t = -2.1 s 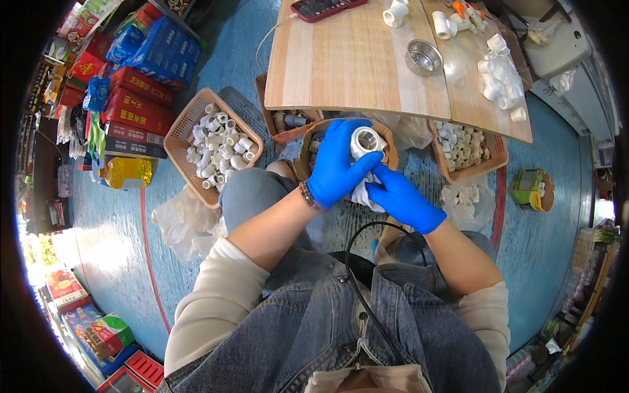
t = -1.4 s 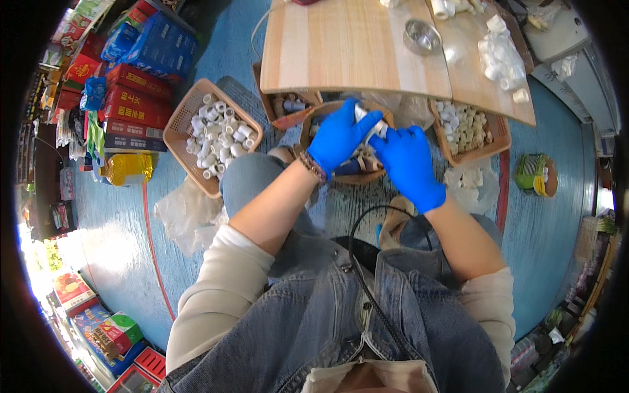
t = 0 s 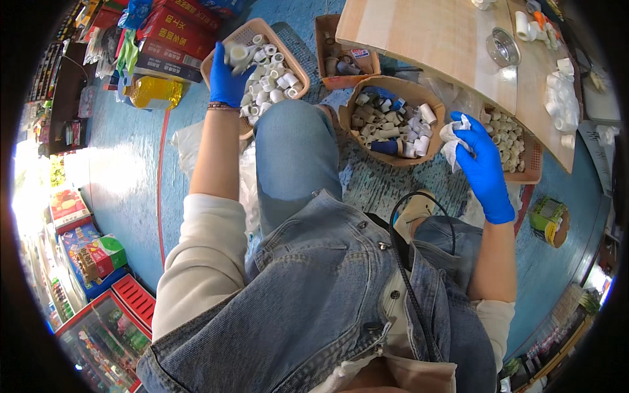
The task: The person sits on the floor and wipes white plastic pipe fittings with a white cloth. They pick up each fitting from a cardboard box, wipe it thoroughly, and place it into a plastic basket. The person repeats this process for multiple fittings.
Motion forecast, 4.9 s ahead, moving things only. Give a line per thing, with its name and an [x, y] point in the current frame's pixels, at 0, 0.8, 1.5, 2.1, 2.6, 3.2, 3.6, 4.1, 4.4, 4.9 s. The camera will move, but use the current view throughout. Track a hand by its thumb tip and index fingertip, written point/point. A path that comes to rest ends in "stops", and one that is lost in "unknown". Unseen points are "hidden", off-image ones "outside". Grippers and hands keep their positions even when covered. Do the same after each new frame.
white cloth: [452, 140] [535, 188] [532, 174] [534, 182] [513, 154] [559, 152] [457, 116] [467, 96] [495, 100] [464, 112]
white tee pipe fitting with metal insert: hidden hidden hidden hidden hidden [466, 106] [455, 86] [458, 65] [492, 83] [464, 107]
left hand: [216, 46]/[238, 42] [383, 125]/[379, 120] [421, 116]/[412, 112] [411, 109]/[410, 99] [412, 116]/[416, 109] [446, 98]/[452, 94] [431, 90]/[445, 93] [445, 84]/[456, 80] [465, 139]/[472, 110] [455, 65]/[483, 74]
right hand: [457, 146]/[454, 125] [541, 194]/[545, 172] [532, 179]/[534, 157] [534, 185]/[539, 167] [519, 167]/[517, 149] [556, 159]/[560, 141] [484, 127]/[479, 93] [493, 108]/[508, 80] [518, 97]/[511, 81] [494, 93]/[477, 77]

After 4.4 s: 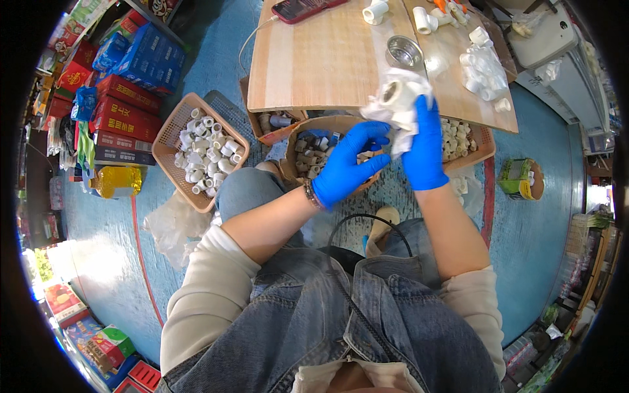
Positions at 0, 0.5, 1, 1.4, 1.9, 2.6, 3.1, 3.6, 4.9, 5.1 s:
white cloth: [403, 110] [374, 135] [340, 119] [355, 108] [336, 105] [353, 149] [322, 105] [323, 110] [360, 152] [348, 154]
white tee pipe fitting with metal insert: [395, 95] [372, 131] [350, 136] [352, 106] [341, 130] [362, 121] [394, 101] [363, 114] [376, 149] [369, 147]
left hand: [383, 157]/[382, 129] [353, 97]/[383, 92] [343, 118]/[350, 106] [347, 122]/[344, 87] [333, 108]/[355, 109] [340, 108]/[368, 113] [291, 82]/[335, 78] [319, 102]/[337, 83] [355, 155]/[356, 143] [359, 155]/[368, 141]
right hand: [422, 98]/[415, 84] [396, 106]/[378, 96] [340, 150]/[344, 112] [355, 121]/[358, 104] [338, 147]/[351, 117] [361, 129]/[368, 107] [414, 96]/[389, 93] [368, 131]/[373, 98] [370, 153]/[369, 132] [368, 158]/[363, 130]

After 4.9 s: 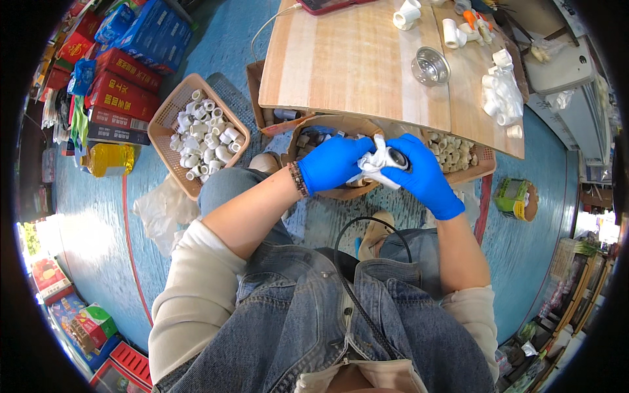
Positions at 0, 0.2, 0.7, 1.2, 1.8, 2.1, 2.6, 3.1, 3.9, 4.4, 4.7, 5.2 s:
white cloth: [371, 163] [360, 165] [378, 153] [353, 110] [372, 129] [371, 134] [361, 129] [356, 126] [374, 115] [346, 100] [368, 120] [363, 109]
white tee pipe fitting with metal insert: [391, 165] [385, 162] [395, 173] [398, 128] [402, 136] [397, 146] [389, 135] [354, 160] [390, 136] [363, 131] [377, 154] [376, 144]
left hand: [366, 166]/[368, 153] [371, 167]/[382, 153] [366, 160]/[371, 151] [349, 122]/[354, 107] [370, 149]/[373, 113] [372, 144]/[373, 114] [379, 133]/[383, 111] [357, 138]/[371, 130] [376, 125]/[375, 111] [342, 107]/[361, 113] [365, 118]/[381, 124] [360, 113]/[376, 112]
right hand: [385, 169]/[385, 145] [382, 173]/[381, 144] [395, 144]/[386, 143] [404, 143]/[406, 113] [397, 145]/[408, 109] [401, 135]/[404, 112] [375, 143]/[377, 130] [350, 178]/[364, 148] [389, 139]/[380, 134] [389, 52]/[378, 43] outside [404, 5]/outside

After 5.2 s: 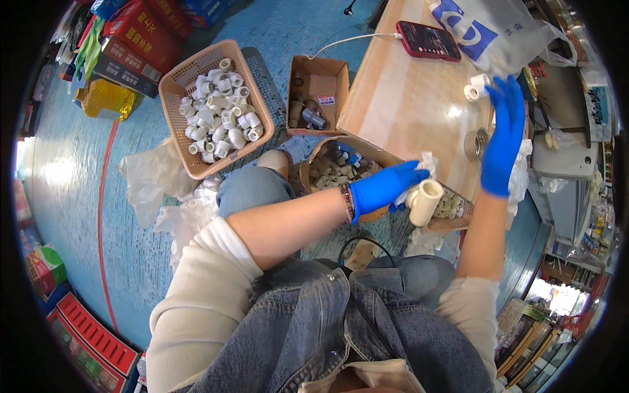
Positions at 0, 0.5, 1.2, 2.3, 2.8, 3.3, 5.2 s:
white cloth: [424, 167] [431, 174] [416, 153] [403, 209] [416, 167] [409, 186] [400, 196]
white tee pipe fitting with metal insert: [425, 201] [438, 196] [421, 189] [461, 174] [458, 172] [433, 185] [464, 182]
left hand: [425, 173]/[430, 171] [432, 192]/[435, 159] [419, 168]/[422, 163] [405, 210]/[401, 195] [416, 167]/[417, 155] [416, 192]/[419, 174] [389, 196]/[397, 191]
right hand: [498, 102]/[505, 83] [451, 202]/[445, 182] [405, 206]/[425, 181] [480, 184]/[467, 172] [478, 185]/[467, 172] [452, 191]/[441, 177] [476, 187]/[460, 173]

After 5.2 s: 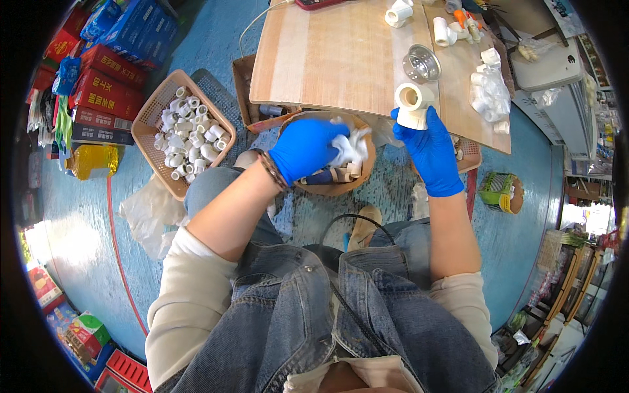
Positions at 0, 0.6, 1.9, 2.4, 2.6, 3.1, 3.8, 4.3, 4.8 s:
white cloth: [350, 146] [351, 149] [411, 119] [383, 138] [378, 123] [363, 146] [369, 142] [367, 149] [365, 148]
white tee pipe fitting with metal insert: [413, 105] [369, 126] [339, 128] [351, 125] [347, 127] [332, 146] [337, 146] [351, 138] [334, 154]
left hand: [337, 150]/[345, 143] [344, 127]/[348, 115] [315, 115]/[351, 102] [341, 115]/[355, 102] [347, 121]/[351, 111] [340, 117]/[344, 127] [346, 119]/[349, 123] [356, 143]/[352, 126] [335, 126]/[344, 135]
right hand: [427, 106]/[407, 99] [388, 127]/[378, 111] [435, 117]/[431, 108] [394, 156]/[389, 131] [384, 171]/[379, 163] [352, 183]/[345, 176] [356, 181]/[349, 171] [364, 188]/[357, 182] [344, 187]/[336, 175]

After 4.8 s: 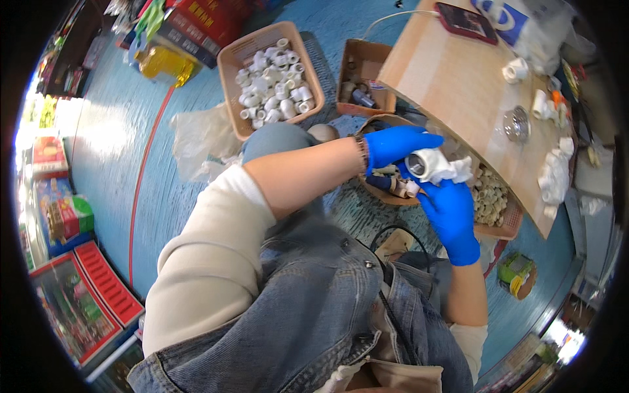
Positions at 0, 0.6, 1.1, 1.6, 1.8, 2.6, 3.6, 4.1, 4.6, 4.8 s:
white cloth: [452, 171] [445, 169] [476, 159] [455, 163] [454, 163] [317, 71] [517, 262] [494, 269] [500, 258] [496, 232]
white tee pipe fitting with metal insert: [426, 163] [419, 159] [404, 96] [434, 132] [437, 134] [297, 47] hidden hidden hidden hidden
left hand: [441, 139]/[440, 152] [429, 138]/[429, 140] [390, 76]/[410, 89] [431, 134]/[432, 112] [434, 146]/[439, 112] [288, 53]/[298, 44] [273, 71]/[272, 63] [396, 172]/[393, 166] [405, 186]/[403, 182] [410, 168]/[408, 170]
right hand: [419, 196]/[417, 183] [416, 200]/[414, 195] [456, 190]/[451, 183] [410, 195]/[414, 177] [437, 194]/[426, 188] [431, 192]/[432, 159] [521, 222]/[519, 212] [517, 261]/[524, 250] [513, 268]/[520, 258] [516, 243]/[520, 235]

